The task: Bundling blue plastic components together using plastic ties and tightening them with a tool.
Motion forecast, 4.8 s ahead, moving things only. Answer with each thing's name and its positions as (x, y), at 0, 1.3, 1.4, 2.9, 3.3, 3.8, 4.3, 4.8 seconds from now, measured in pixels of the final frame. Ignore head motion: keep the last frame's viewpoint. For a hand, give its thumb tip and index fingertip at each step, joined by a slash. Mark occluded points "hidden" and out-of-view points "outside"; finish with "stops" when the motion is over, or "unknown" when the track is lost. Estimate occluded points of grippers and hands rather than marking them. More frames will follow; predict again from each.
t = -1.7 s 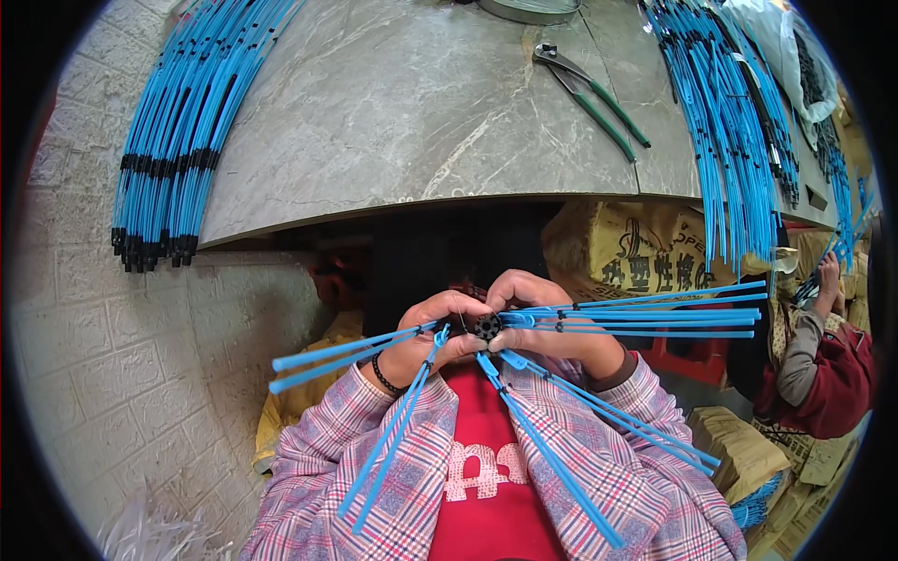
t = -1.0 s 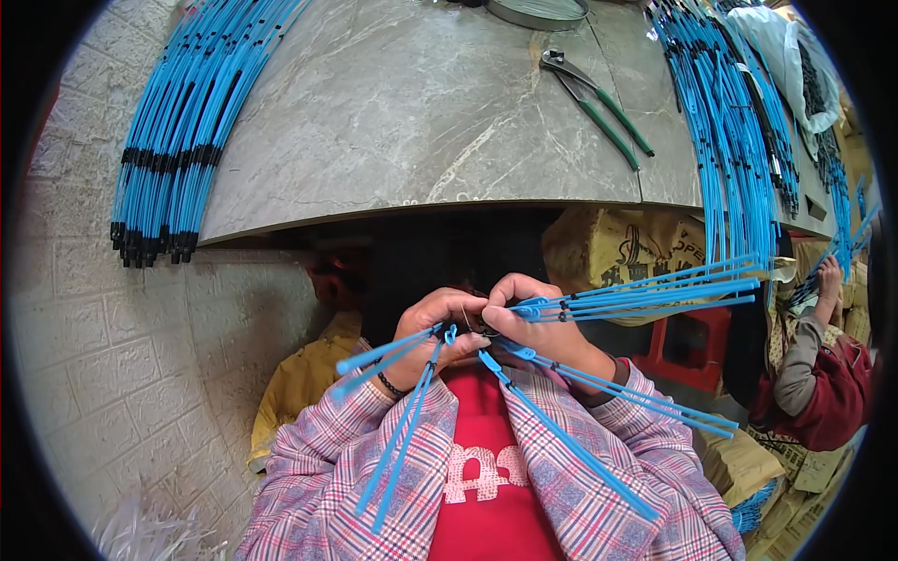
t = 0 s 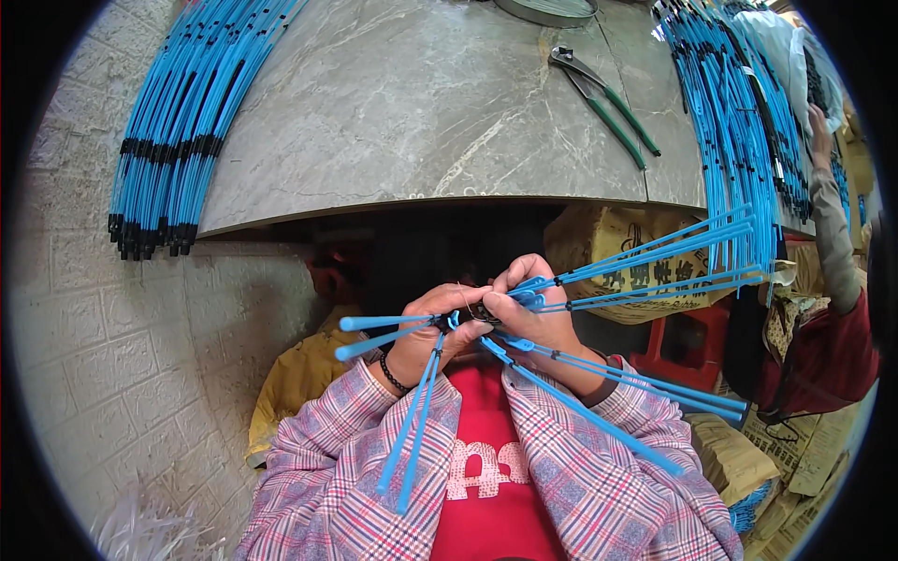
blue rib assembly with black hub: (484, 317) (469, 329) (469, 329) (476, 351) (476, 337) (471, 330) (476, 353) (476, 352)
left hand: (485, 332)/(487, 293) (476, 343)/(475, 313) (475, 342)/(474, 311) (477, 371)/(488, 341) (478, 356)/(486, 325) (479, 343)/(480, 312) (474, 376)/(489, 340) (471, 369)/(486, 333)
right hand: (487, 297)/(510, 278) (473, 341)/(478, 315) (472, 339)/(478, 313) (517, 356)/(494, 336) (495, 345)/(481, 335) (485, 324)/(486, 311) (490, 348)/(490, 341) (489, 346)/(486, 333)

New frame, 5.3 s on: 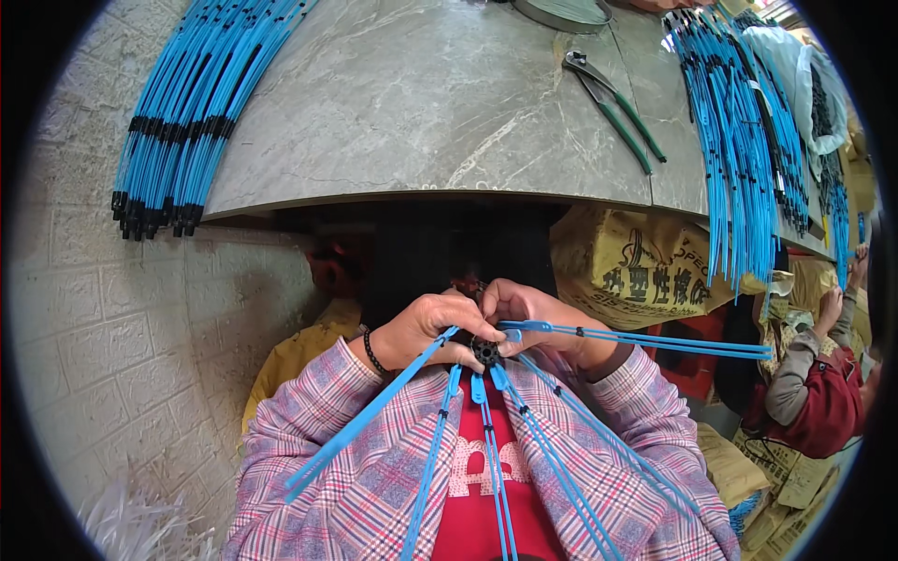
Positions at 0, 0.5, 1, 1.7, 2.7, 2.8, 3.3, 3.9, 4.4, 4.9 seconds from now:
blue rib assembly with black hub: (484, 352) (478, 345) (480, 321) (461, 296) (455, 308) (456, 305) (457, 304) (459, 308) (455, 307) (433, 313)
green-handled pliers: (612, 102) (612, 102) (612, 102) (612, 102) (612, 102) (612, 102) (612, 102) (612, 102) (612, 102) (619, 140)
left hand: (478, 373)/(500, 341) (477, 373)/(496, 340) (466, 327)/(452, 283) (472, 304)/(464, 283) (472, 322)/(464, 297) (474, 319)/(465, 294) (473, 317)/(463, 294) (472, 321)/(467, 300) (472, 312)/(480, 284) (453, 314)/(470, 286)
right hand: (501, 356)/(491, 319) (491, 365)/(480, 335) (472, 342)/(485, 322) (477, 327)/(474, 297) (467, 308)/(475, 299) (468, 311)/(476, 302) (478, 312)/(481, 305) (490, 314)/(481, 303) (497, 301)/(501, 296) (626, 183)/(636, 170)

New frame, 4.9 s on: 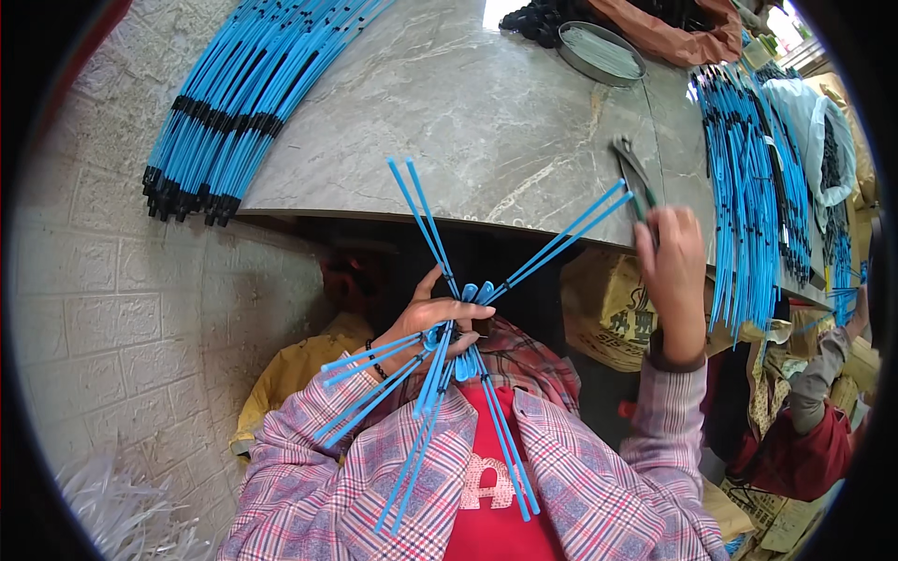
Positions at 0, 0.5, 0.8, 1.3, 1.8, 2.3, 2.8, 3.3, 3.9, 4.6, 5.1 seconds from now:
blue rib assembly with black hub: (452, 334) (459, 339) (462, 341) (454, 334) (462, 335) (458, 336) (451, 335) (448, 332) (452, 325) (452, 320) (471, 275)
green-handled pliers: (641, 189) (536, 348) (526, 348) (511, 343) (520, 367) (516, 361) (515, 335) (503, 342) (519, 333) (517, 338) (515, 318)
left hand: (470, 337)/(490, 312) (476, 350)/(502, 317) (474, 355)/(503, 319) (475, 352)/(497, 313) (475, 350)/(504, 321) (471, 353)/(500, 322) (469, 352)/(496, 319) (470, 346)/(487, 312) (479, 342)/(495, 309) (476, 340)/(496, 305) (486, 314)/(496, 286)
right hand: (643, 229)/(653, 217) (542, 365)/(534, 348) (537, 368)/(527, 349) (510, 366)/(506, 350) (519, 403)/(514, 379) (515, 389)/(512, 354) (524, 375)/(527, 342) (496, 363)/(506, 333) (537, 358)/(515, 336) (520, 359)/(547, 338) (524, 341)/(551, 323)

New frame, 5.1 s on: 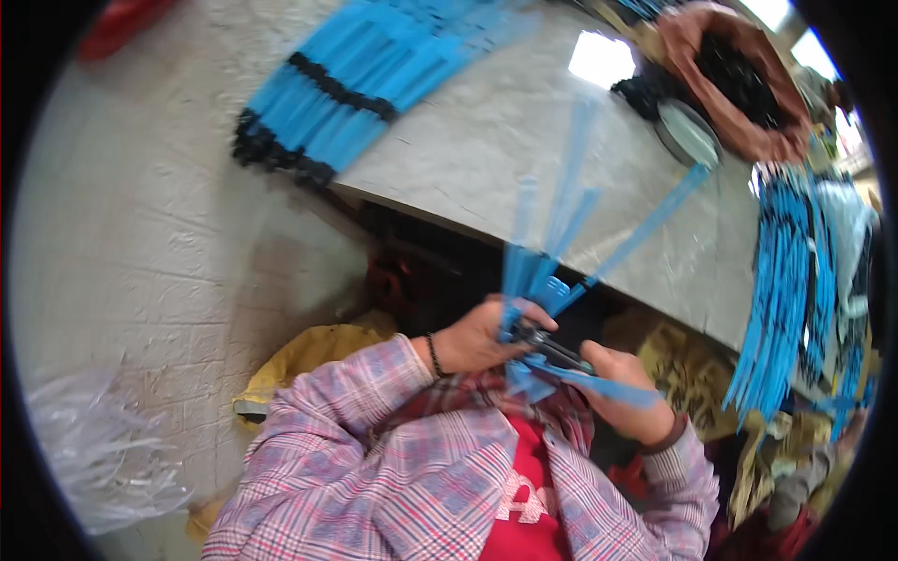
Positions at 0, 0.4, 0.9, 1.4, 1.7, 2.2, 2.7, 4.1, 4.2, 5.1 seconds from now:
blue rib assembly with black hub: (533, 309) (516, 228) (562, 132) (403, 2) hidden hidden hidden hidden hidden hidden
green-handled pliers: (568, 356) (703, 254) (700, 233) stops
left hand: (537, 347)/(552, 324) (534, 258)/(538, 239) (537, 139)/(563, 135) (389, 127)/(371, 104) (321, 105)/(300, 86) (318, 90)/(309, 77) (342, 118)/(315, 95) (166, 441)/(170, 436) (165, 446)/(170, 438) (236, 406)/(243, 405)
right hand: (565, 379)/(591, 369) (700, 273)/(718, 269) (544, 344)/(555, 303) (510, 254)/(509, 220) (549, 206)/(550, 190) (553, 206)/(553, 197) (546, 203)/(547, 197) (519, 222)/(524, 211) (523, 222)/(527, 209) (527, 215)/(530, 209)

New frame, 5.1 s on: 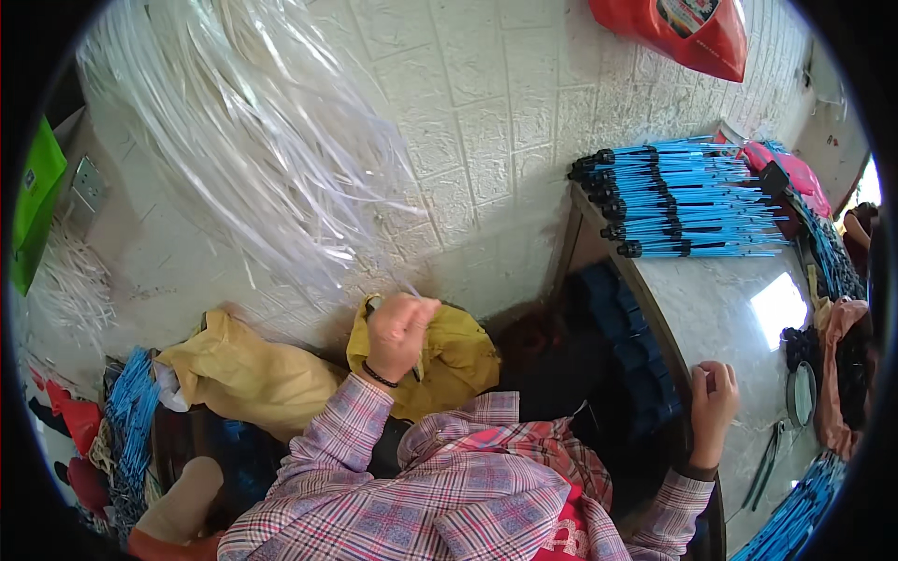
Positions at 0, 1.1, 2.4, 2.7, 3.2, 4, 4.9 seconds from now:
white plastic tie strip: (407, 286) (603, 412) (610, 419) (611, 394) (628, 395) (719, 220) (668, 215)
left hand: (431, 306)/(432, 310) (635, 459)/(639, 460) (574, 239)/(582, 225) (590, 188)/(573, 187) (560, 308)/(570, 321) (724, 167)/(727, 145) (636, 151)/(629, 159)
right hand: (704, 371)/(706, 369) (630, 457)/(627, 461) (673, 488)/(627, 483) (667, 488)/(625, 485) (711, 467)/(676, 463) (740, 315)/(715, 350) (737, 287)/(715, 291)

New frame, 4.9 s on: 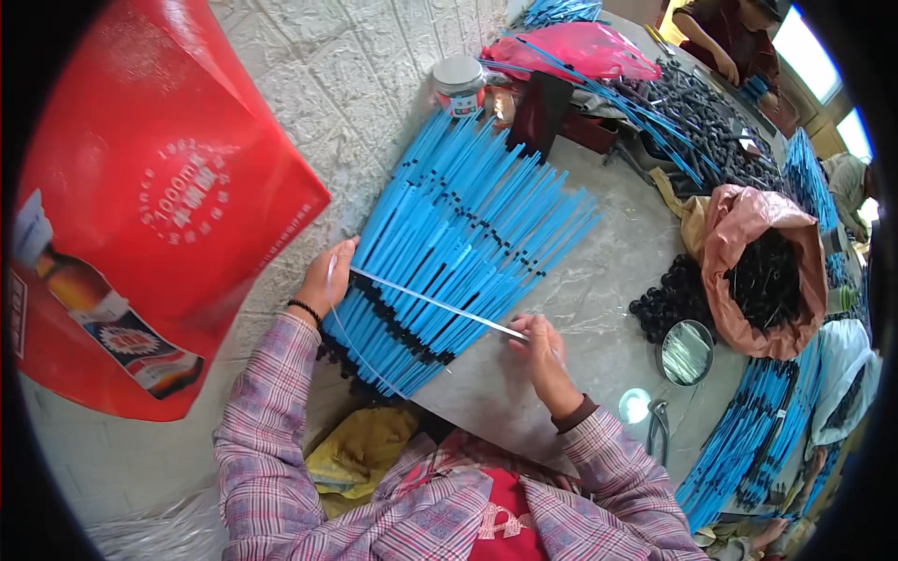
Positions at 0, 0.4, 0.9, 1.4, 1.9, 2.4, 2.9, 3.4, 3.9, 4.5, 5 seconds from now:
large bundle of blue rib assemblies: (442, 264) (449, 263) (460, 269) (496, 295) (530, 299) (551, 300) (558, 319) (566, 317) (560, 312) (555, 306) (555, 301)
white plastic tie strip: (414, 296) (427, 284) (422, 306) (459, 336) (450, 382) (458, 385) (469, 399) (470, 387) (467, 393) (454, 386) (454, 383)
left hand: (344, 241)/(350, 236) (362, 232)/(357, 235) (358, 241)/(371, 259) (432, 273)/(445, 280) (456, 319)/(470, 314) (479, 319)/(496, 317) (487, 326)/(498, 324) (487, 328)/(500, 327) (494, 320)/(507, 324) (494, 285)/(514, 293) (493, 279)/(509, 281)
right hand: (538, 315)/(516, 324) (545, 303)/(527, 314) (531, 312)/(520, 311) (529, 321)/(506, 321) (520, 281)/(486, 286) (489, 275)/(450, 277) (484, 274)/(473, 303) (506, 252)/(508, 261) (512, 263)/(509, 271) (483, 267)/(482, 266) (512, 270)/(525, 261)

